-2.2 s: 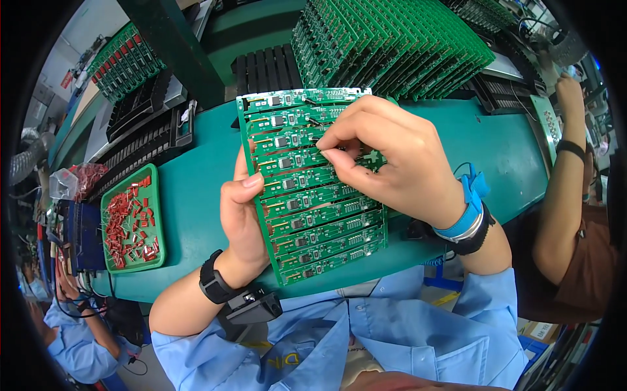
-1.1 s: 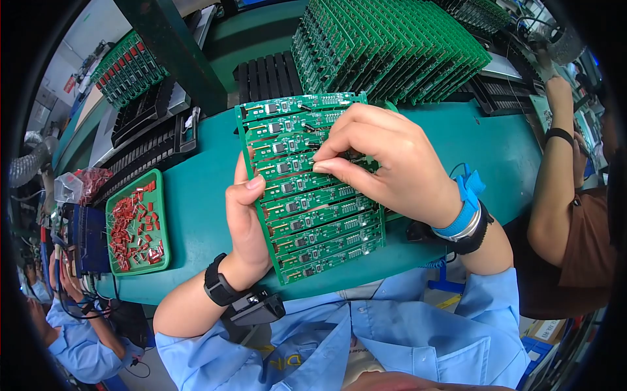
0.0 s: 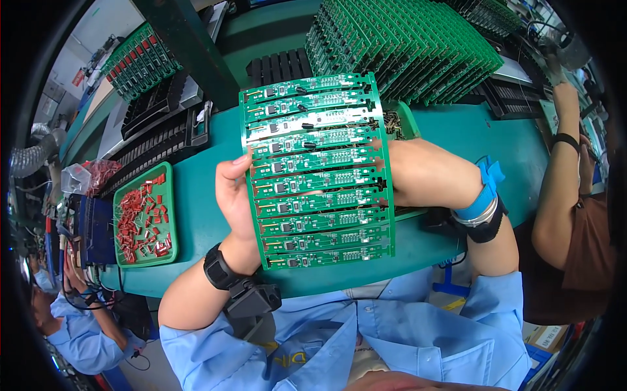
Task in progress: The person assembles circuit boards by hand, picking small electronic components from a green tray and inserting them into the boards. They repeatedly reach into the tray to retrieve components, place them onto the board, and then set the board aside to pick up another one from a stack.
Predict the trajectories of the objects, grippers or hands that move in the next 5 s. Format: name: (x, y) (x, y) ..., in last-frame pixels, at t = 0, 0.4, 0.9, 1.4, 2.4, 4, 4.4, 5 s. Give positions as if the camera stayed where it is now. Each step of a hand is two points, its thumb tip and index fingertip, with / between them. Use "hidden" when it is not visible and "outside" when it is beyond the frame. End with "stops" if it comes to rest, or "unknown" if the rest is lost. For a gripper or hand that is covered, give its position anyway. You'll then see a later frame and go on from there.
green circuit board panel: (319, 172) (323, 172) (322, 169) (319, 173) (323, 182) stops
left hand: (244, 153)/(272, 144) (246, 153)/(282, 142) (241, 151)/(282, 136) (247, 154)/(280, 140) (257, 158)/(289, 146) (261, 170)/(292, 137) (259, 171)/(290, 137) (256, 167)/(289, 133)
right hand: (373, 188)/(357, 167) (381, 188)/(362, 169) (378, 127)/(386, 115) (381, 106)/(371, 90) (363, 125)/(357, 107) unknown

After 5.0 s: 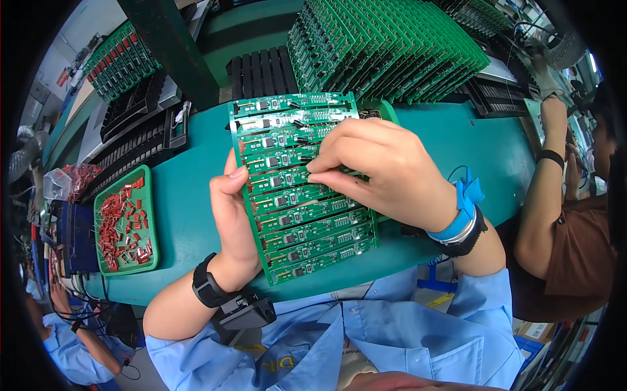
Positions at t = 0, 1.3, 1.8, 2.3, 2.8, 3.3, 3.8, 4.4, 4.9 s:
green circuit board panel: (305, 188) (296, 169) (307, 178) (289, 155) (278, 146) (288, 167) (297, 184) stops
left hand: (235, 169)/(268, 134) (220, 145)/(258, 132) (228, 147)/(263, 134) (212, 140)/(246, 122) (203, 137)/(246, 115) (210, 156)/(249, 126) (225, 176)/(263, 129) (223, 174)/(259, 127) (224, 173)/(259, 125)
right hand: (320, 179)/(320, 167) (374, 142)/(371, 128) (373, 172)/(370, 159) (367, 143)/(353, 127) (363, 148)/(356, 140) (369, 131)/(359, 119) (323, 189)/(313, 181) (317, 195)/(306, 184) (322, 199)/(316, 188)

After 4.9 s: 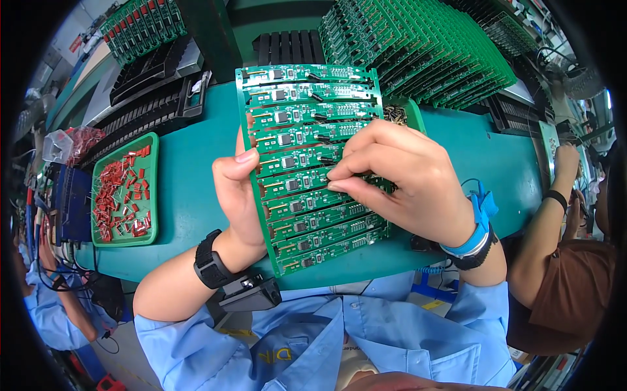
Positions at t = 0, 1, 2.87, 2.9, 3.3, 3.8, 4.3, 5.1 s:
green circuit board panel: (315, 169) (337, 140) (311, 153) (311, 153) (313, 156) (309, 155) (310, 157) (293, 126)
left hand: (243, 148)/(284, 103) (267, 97)/(301, 86) (225, 121)/(301, 115) (226, 121)/(302, 115) (225, 124)/(300, 115) (219, 128)/(294, 114) (230, 128)/(291, 116) (200, 114)/(267, 89)
right hand: (343, 187)/(340, 174) (410, 142)/(401, 130) (342, 173)/(338, 163) (342, 172)/(338, 162) (343, 171)/(338, 162) (341, 179)/(334, 170) (339, 184)/(336, 170) (388, 164)/(389, 150)

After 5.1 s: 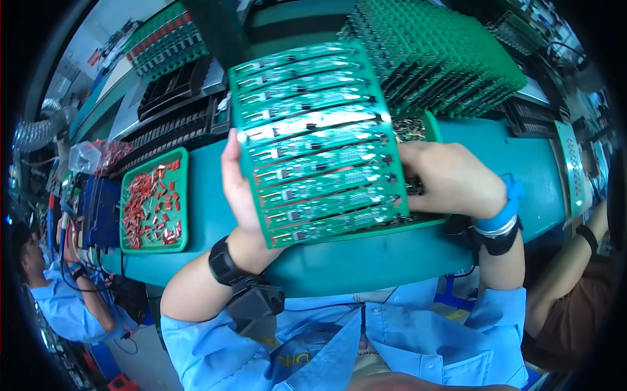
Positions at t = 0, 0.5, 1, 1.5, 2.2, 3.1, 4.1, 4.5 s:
green circuit board panel: (318, 144) (318, 135) (318, 136) (314, 136) (307, 137) (303, 156) (314, 170) (326, 177)
left hand: (231, 133)/(292, 110) (236, 127)/(303, 105) (248, 126)/(314, 105) (240, 123)/(318, 99) (231, 126)/(307, 102) (227, 133)/(293, 113) (233, 144)/(315, 128) (236, 151)/(317, 131)
right hand: (409, 177)/(410, 163) (400, 182)/(390, 169) (386, 214)/(365, 188) (384, 210)/(369, 190) (383, 204)/(362, 185) (405, 146)/(401, 136) (372, 186)/(348, 170) (358, 212)/(351, 199)

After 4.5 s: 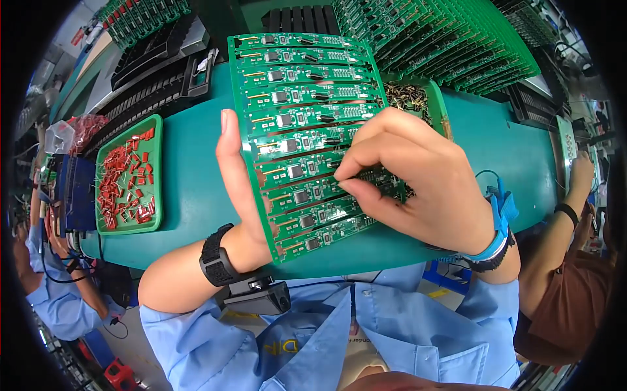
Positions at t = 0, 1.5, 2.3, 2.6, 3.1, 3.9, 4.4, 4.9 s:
green circuit board panel: (317, 143) (299, 134) (310, 85) (318, 75) (284, 103) (277, 113) (286, 118) (300, 134)
left hand: (211, 112)/(310, 89) (195, 123)/(288, 87) (213, 71)/(301, 10) (241, 61)/(309, 28) (203, 82)/(296, 52) (182, 98)/(261, 59) (192, 95)/(277, 61) (206, 102)/(307, 77)
right hand: (355, 186)/(349, 169) (355, 185)/(338, 177) (418, 143)/(395, 118) (433, 121)/(423, 108) (387, 175)/(369, 146) (404, 119)/(390, 108) (401, 137)/(396, 124) (350, 192)/(341, 185)

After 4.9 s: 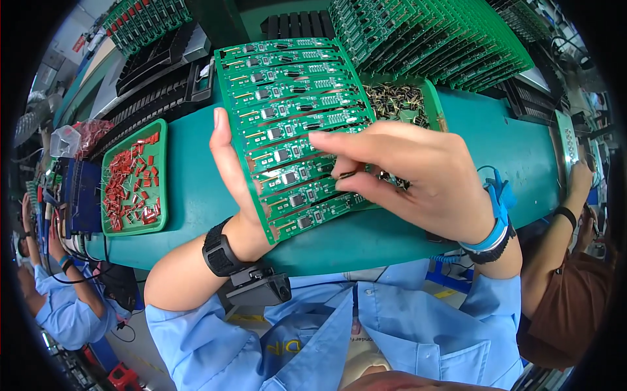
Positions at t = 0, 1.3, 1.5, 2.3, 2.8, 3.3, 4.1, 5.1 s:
green circuit board panel: (299, 135) (293, 138) (294, 141) (279, 116) (278, 113) (273, 112) (284, 122) (286, 126)
left hand: (209, 107)/(304, 81) (205, 112)/(295, 83) (207, 117)/(292, 88) (184, 108)/(264, 66) (189, 103)/(272, 66) (186, 104)/(251, 65) (199, 104)/(275, 72) (199, 110)/(276, 73)
right hand: (347, 188)/(337, 181) (347, 195)/(337, 179) (347, 198)/(336, 186) (396, 163)/(399, 150) (400, 143)/(400, 137) (379, 170)/(383, 158) (355, 183)/(344, 176) (344, 197)/(336, 185)

